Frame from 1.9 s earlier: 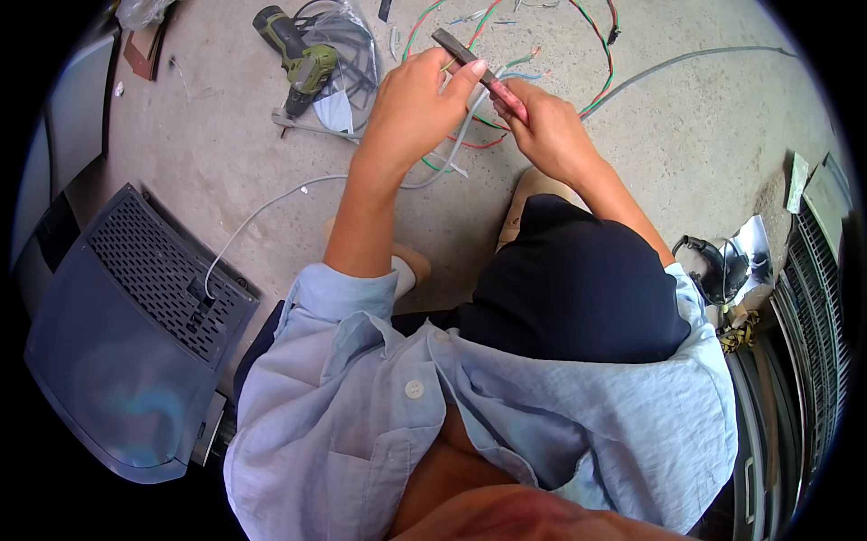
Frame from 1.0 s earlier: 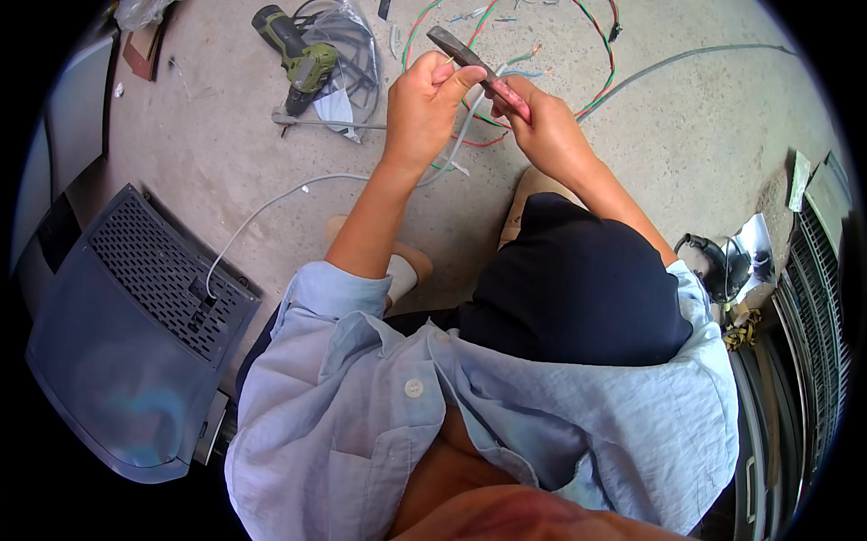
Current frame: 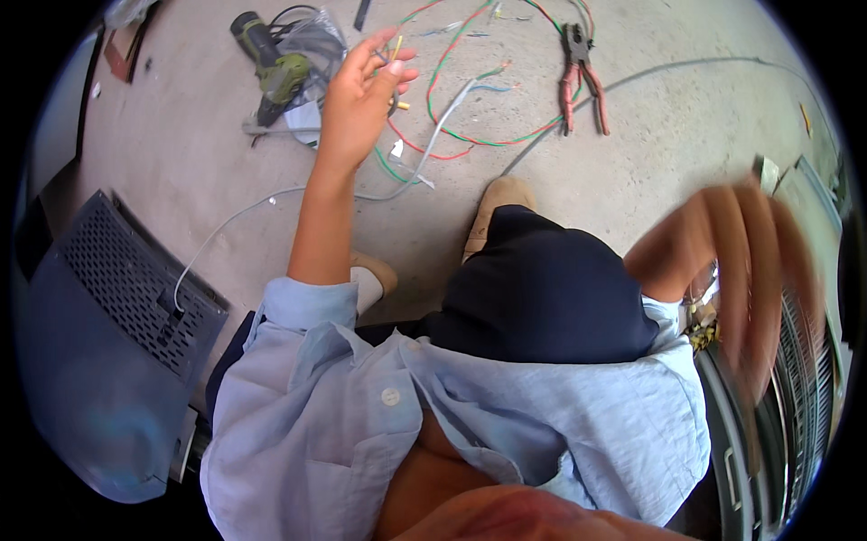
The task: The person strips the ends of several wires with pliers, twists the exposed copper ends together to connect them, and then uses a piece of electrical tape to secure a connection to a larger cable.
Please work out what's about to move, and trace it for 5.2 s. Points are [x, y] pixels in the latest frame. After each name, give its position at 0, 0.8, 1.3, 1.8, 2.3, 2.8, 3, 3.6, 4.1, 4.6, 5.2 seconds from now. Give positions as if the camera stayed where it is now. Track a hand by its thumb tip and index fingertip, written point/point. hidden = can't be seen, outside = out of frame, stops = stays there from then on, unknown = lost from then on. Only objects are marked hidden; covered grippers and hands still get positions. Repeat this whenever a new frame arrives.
green cordless drill: [271, 68] [271, 68] [271, 68] [271, 68] [255, 70] [162, 94] [164, 101] [193, 64] [235, 23] stops
clear plastic bag with white label: [312, 78] [312, 78] [312, 78] [312, 78] [312, 78] [312, 78] [263, 93] [288, 76] [352, 61] [305, 34] [311, 27]
coiled black cable: [313, 54] [313, 54] [313, 54] [313, 54] [313, 54] [310, 48] [313, 55] [356, 31] [388, 27] [345, 4] [467, 30]
gray power cord with plug: [312, 130] [254, 133] [172, 196] [291, 150] [291, 150] [291, 150] [291, 150] [291, 150] [291, 150] [291, 150] [293, 119]
left hand: [402, 65]/[387, 32] [269, 67]/[264, 70] [93, 239]/[99, 246] [316, 45]/[287, 48] [264, 32]/[231, 51] [131, 85]/[132, 86] [117, 123]/[131, 113] [260, 6]/outside [329, 89]/[312, 78] [247, 65]/[243, 60] [370, 134]/[378, 119]
right hand: [708, 103]/[722, 73] [396, 183]/[389, 180] [428, 130]/[440, 130] unknown

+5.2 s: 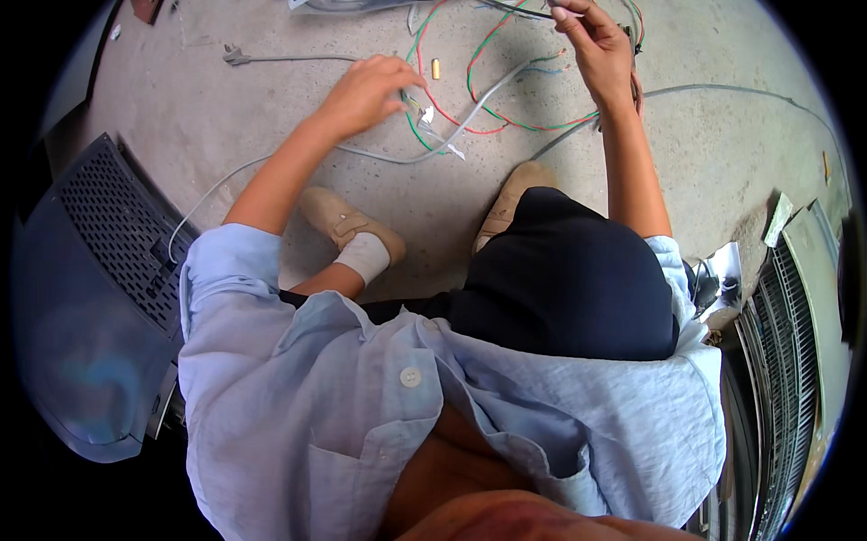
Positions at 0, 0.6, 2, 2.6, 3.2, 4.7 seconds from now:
clear plastic bag with white label: [345, 5] [345, 5] [345, 5] [345, 5] [345, 5] [292, 3]
coiled black cable: [522, 9] outside outside outside outside outside
gray power cord with plug: [339, 58] [349, 45] [370, 34] [359, 39] [334, 73] [366, 77]
left hand: [403, 96]/[413, 82] [437, 51]/[434, 48] [474, 46]/[469, 42] [461, 24]/[456, 26] [437, 33]/[438, 37] [282, 33]/[297, 22]
right hand: [560, 11]/[555, 3] [527, 39]/[523, 30] [514, 46]/[517, 46] [513, 52]/[515, 56] outside outside

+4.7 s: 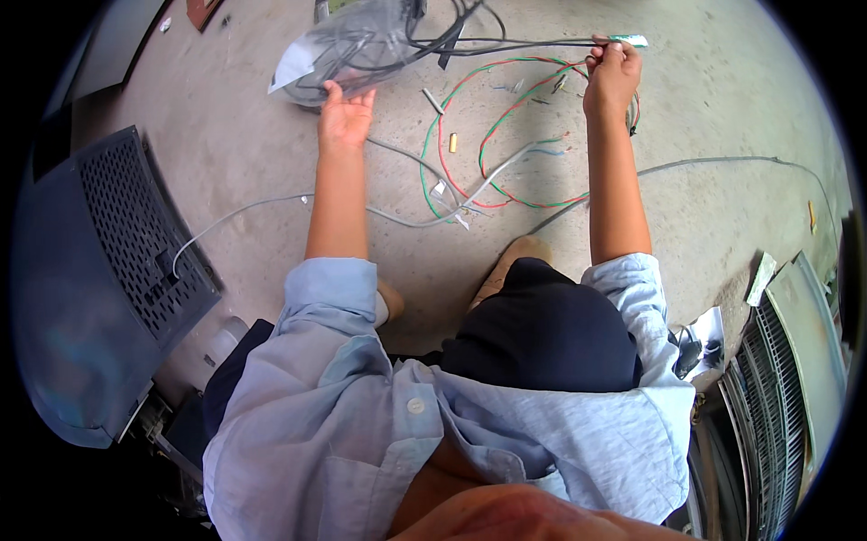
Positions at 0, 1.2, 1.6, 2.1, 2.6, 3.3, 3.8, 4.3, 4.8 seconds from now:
clear plastic bag with white label: [339, 54] [261, 71] [270, 70] stops
coiled black cable: [413, 37] [354, 24] [357, 23] [358, 34] [512, 86] [488, 114] [506, 192] [518, 176] [512, 160]
left hand: [324, 81]/[338, 73] [239, 99]/[251, 94] [488, 45]/[493, 38] [413, 57]/[434, 58] [516, 145]/[524, 144] [536, 160]/[534, 143] [531, 146]/[527, 131] [477, 204]/[475, 201] [468, 229]/[464, 222]
right hand: [612, 43]/[610, 40] [653, 94]/[639, 81] [556, 91]/[539, 78] [546, 117]/[532, 95] [512, 117]/[500, 118] [552, 153]/[549, 141] [545, 150]/[540, 140] [553, 153]/[553, 146] [550, 160]/[551, 148]

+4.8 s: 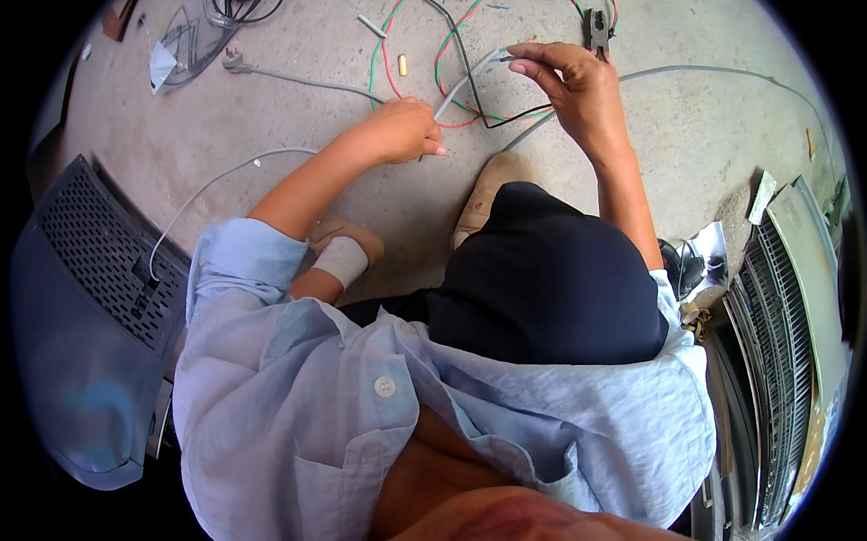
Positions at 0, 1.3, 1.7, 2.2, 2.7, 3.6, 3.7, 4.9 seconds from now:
coiled black cable: [469, 70] [421, 94] [431, 95] [417, 28] [400, 15] [409, 15] [409, 15] [395, 7]
gray power cord with plug: [341, 88] [329, 48] [329, 46] [335, 43] [324, 38] [331, 32] [331, 32] [319, 47]
left hand: [435, 154]/[430, 148] [452, 48]/[462, 42] [459, 57]/[463, 52] [460, 71]/[470, 49] [455, 48]/[454, 41] [462, 45]/[459, 38] [462, 45]/[459, 39] [474, 66]/[474, 74]
right hand: [516, 65]/[515, 52] [494, 49]/[490, 42] [480, 58]/[478, 48] [480, 60]/[478, 52] [510, 30]/[497, 20] [507, 50]/[504, 38] [507, 50]/[504, 38] [504, 67]/[490, 55]

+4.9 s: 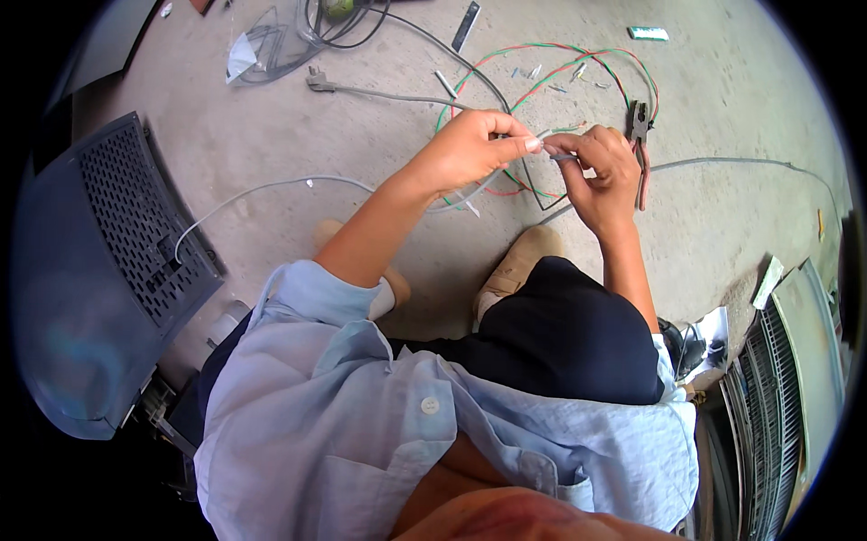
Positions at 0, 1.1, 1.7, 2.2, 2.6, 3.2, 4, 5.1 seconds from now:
coiled black cable: [481, 78] [450, 64] [450, 69] [455, 68] [455, 65] [456, 67] [457, 68] [461, 73]
gray power cord with plug: [413, 99] [434, 73] [440, 73] [440, 74] [439, 73] [441, 70] [441, 73] [437, 82]
left hand: [535, 147]/[532, 153] [532, 136]/[537, 128] [537, 123]/[535, 110] [540, 122]/[537, 112] [538, 122]/[534, 114] [538, 127]/[537, 114] [525, 120]/[540, 99] [530, 123]/[526, 115]
right hand: [560, 152]/[552, 141] [554, 141]/[541, 151] [569, 132]/[561, 126] [565, 130]/[562, 133] [568, 131]/[566, 138] [562, 131]/[558, 139] [562, 132]/[555, 121] [555, 138]/[554, 132]

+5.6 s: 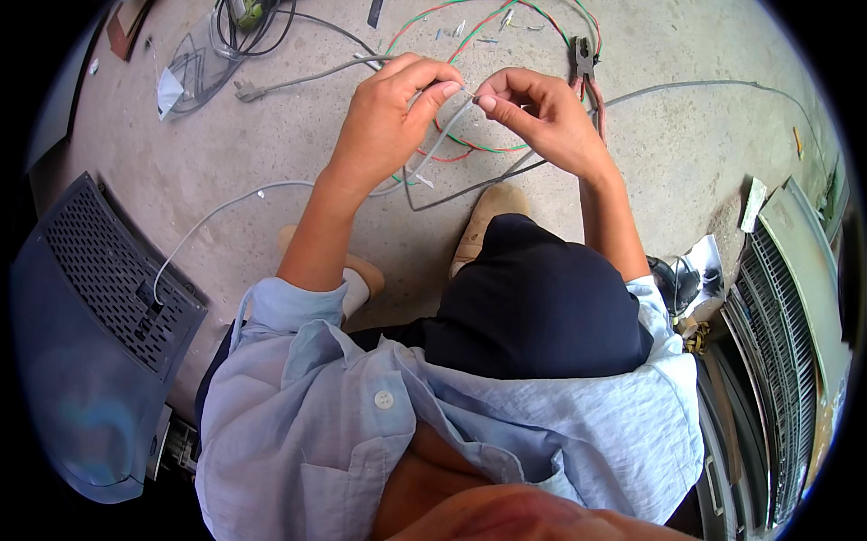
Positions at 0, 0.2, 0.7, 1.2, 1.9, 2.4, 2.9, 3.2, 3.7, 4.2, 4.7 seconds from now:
coiled black cable: [368, 50] [368, 50] [373, 50] [373, 50] [375, 51] [366, 51] [381, 66] [397, 45] [419, 85] [291, 23] [269, 74]
gray power cord with plug: [343, 65] [342, 66] [343, 67] [343, 67] [344, 70] [344, 69] [335, 96] [329, 142] stops
left hand: [453, 86]/[450, 82] [453, 84]/[450, 79] [460, 92]/[455, 84] [458, 90]/[455, 84] [459, 86]/[455, 78] [457, 91]/[456, 83] [455, 151]/[445, 148] [460, 168]/[457, 117] outside [250, 58]/[265, 53] [257, 83]/[263, 70]
right hand: [484, 103]/[481, 104] [483, 96]/[482, 93] [487, 95]/[488, 90] [482, 99]/[479, 91] [485, 91]/[485, 84] [488, 87]/[477, 86] [587, 61]/[580, 55] [598, 46]/[584, 43] [448, 18]/[441, 0] outside outside

